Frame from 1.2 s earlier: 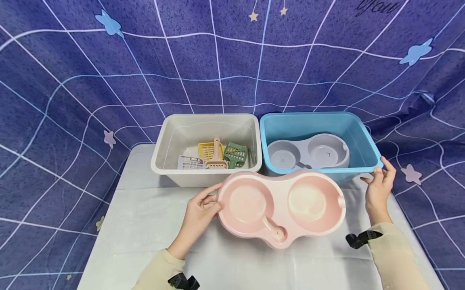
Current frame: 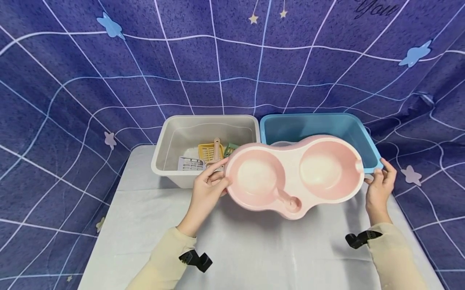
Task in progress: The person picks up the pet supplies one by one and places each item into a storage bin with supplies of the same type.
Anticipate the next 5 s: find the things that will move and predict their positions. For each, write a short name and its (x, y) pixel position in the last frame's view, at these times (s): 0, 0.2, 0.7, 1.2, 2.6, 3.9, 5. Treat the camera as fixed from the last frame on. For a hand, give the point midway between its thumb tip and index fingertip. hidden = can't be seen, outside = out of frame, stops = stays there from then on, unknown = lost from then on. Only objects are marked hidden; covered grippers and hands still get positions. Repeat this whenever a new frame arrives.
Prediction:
pink double pet bowl: (293, 176) (294, 172) (300, 161) (305, 148) (306, 130) (320, 136) (316, 143)
left hand: (223, 169) (224, 165) (230, 155) (235, 143) (245, 128) (266, 128) (272, 133)

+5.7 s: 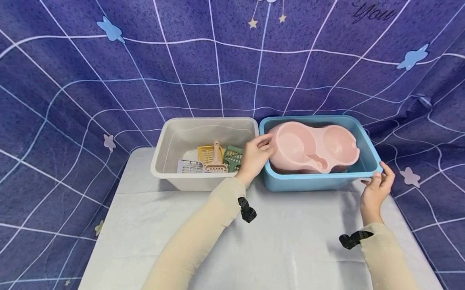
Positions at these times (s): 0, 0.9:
left hand: (269, 141) (255, 146)

